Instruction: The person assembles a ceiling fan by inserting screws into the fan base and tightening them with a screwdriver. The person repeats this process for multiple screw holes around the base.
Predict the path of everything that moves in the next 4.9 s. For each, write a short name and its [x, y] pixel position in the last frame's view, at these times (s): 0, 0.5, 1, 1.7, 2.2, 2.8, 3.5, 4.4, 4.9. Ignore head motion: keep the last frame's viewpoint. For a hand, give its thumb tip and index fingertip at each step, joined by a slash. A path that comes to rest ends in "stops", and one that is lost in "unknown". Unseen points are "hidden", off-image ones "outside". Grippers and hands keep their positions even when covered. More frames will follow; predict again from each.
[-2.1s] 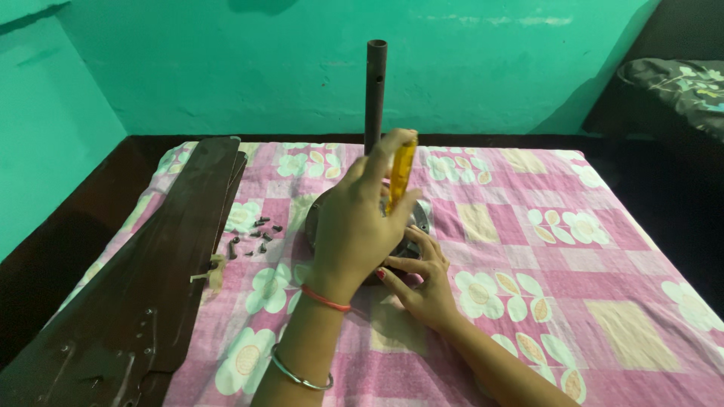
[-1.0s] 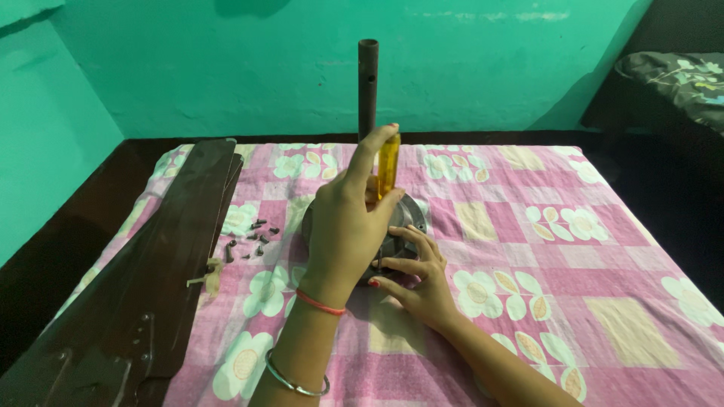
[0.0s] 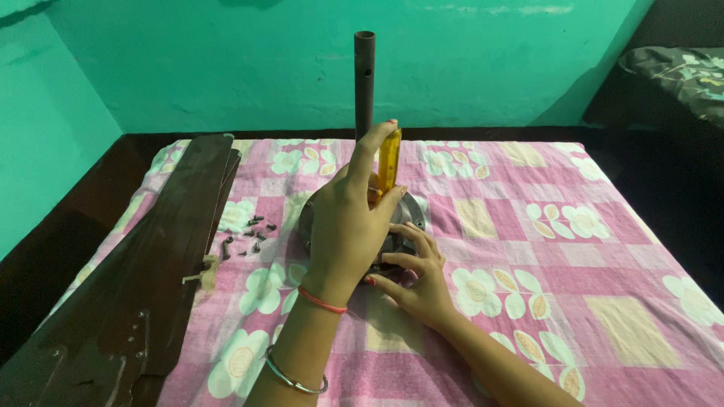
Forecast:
yellow-handled screwdriver: [386, 185] [388, 185] [383, 185] [380, 186] [383, 187] [374, 187] [286, 271] [294, 309] [294, 309]
left hand: [408, 188]/[387, 121] [407, 188]/[390, 121] [401, 187]/[379, 123] [400, 186]/[377, 118] [403, 188]/[381, 118] [389, 186]/[370, 119] [300, 257]/[293, 208] [316, 231]/[313, 211] [282, 217]/[283, 222]
right hand: [372, 284]/[377, 263] [373, 283]/[378, 262] [372, 284]/[377, 265] [372, 284]/[377, 264] [372, 285]/[375, 266] [381, 290]/[380, 264] [422, 236]/[426, 220] [423, 235]/[415, 224] [416, 243]/[420, 216]

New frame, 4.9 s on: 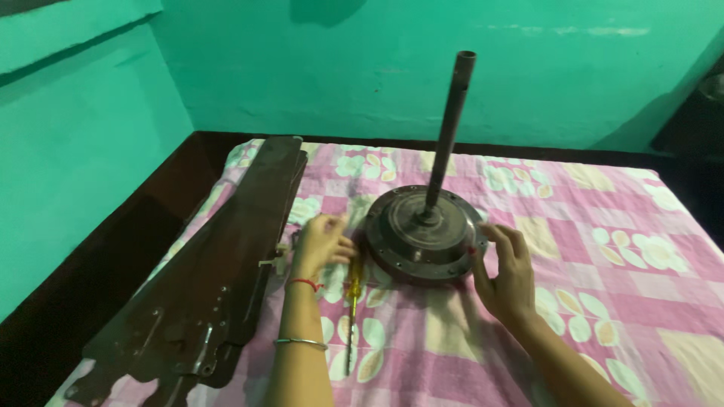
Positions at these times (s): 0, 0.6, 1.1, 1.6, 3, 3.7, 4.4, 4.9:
small beige terminal connector with bracket: [279, 260] [279, 260] [282, 256] [270, 206] [238, 199] [286, 199] [433, 230] [441, 214]
small dark screw: hidden hidden hidden hidden [296, 240] [403, 222] [469, 241] [453, 214]
left hand: [347, 216]/[345, 221] [266, 226]/[262, 230] [291, 253]/[277, 247] [270, 200]/[272, 193] [246, 203]/[245, 205] [286, 207]/[286, 204] [434, 240]/[435, 221] [438, 222]/[432, 205]
right hand: [477, 253]/[484, 228] [334, 238]/[328, 230] [308, 233]/[302, 223] [356, 201]/[355, 193] [317, 242]/[300, 241] [414, 231]/[407, 222] [474, 249]/[470, 240] [466, 218]/[464, 207]

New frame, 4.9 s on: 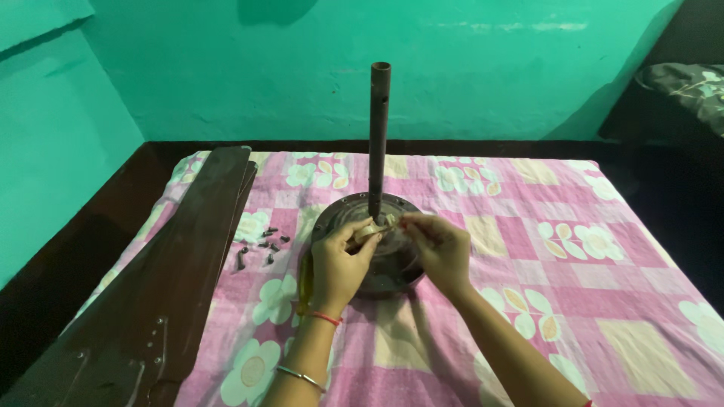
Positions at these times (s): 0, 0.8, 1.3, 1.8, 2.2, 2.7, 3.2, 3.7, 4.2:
small beige terminal connector with bracket: [377, 227] [367, 221] [370, 223] [373, 222] [374, 221] [371, 221] [372, 218] [372, 217] [381, 213]
small dark screw: [397, 223] [380, 226] [382, 225] [384, 224] hidden hidden hidden hidden hidden
right hand: [411, 226]/[407, 216] [389, 237]/[386, 226] [389, 231]/[390, 221] [389, 230]/[393, 209] [388, 229]/[394, 210] [385, 227]/[388, 205] [386, 226]/[387, 206] [386, 221]/[387, 206] [295, 271]/[298, 274]

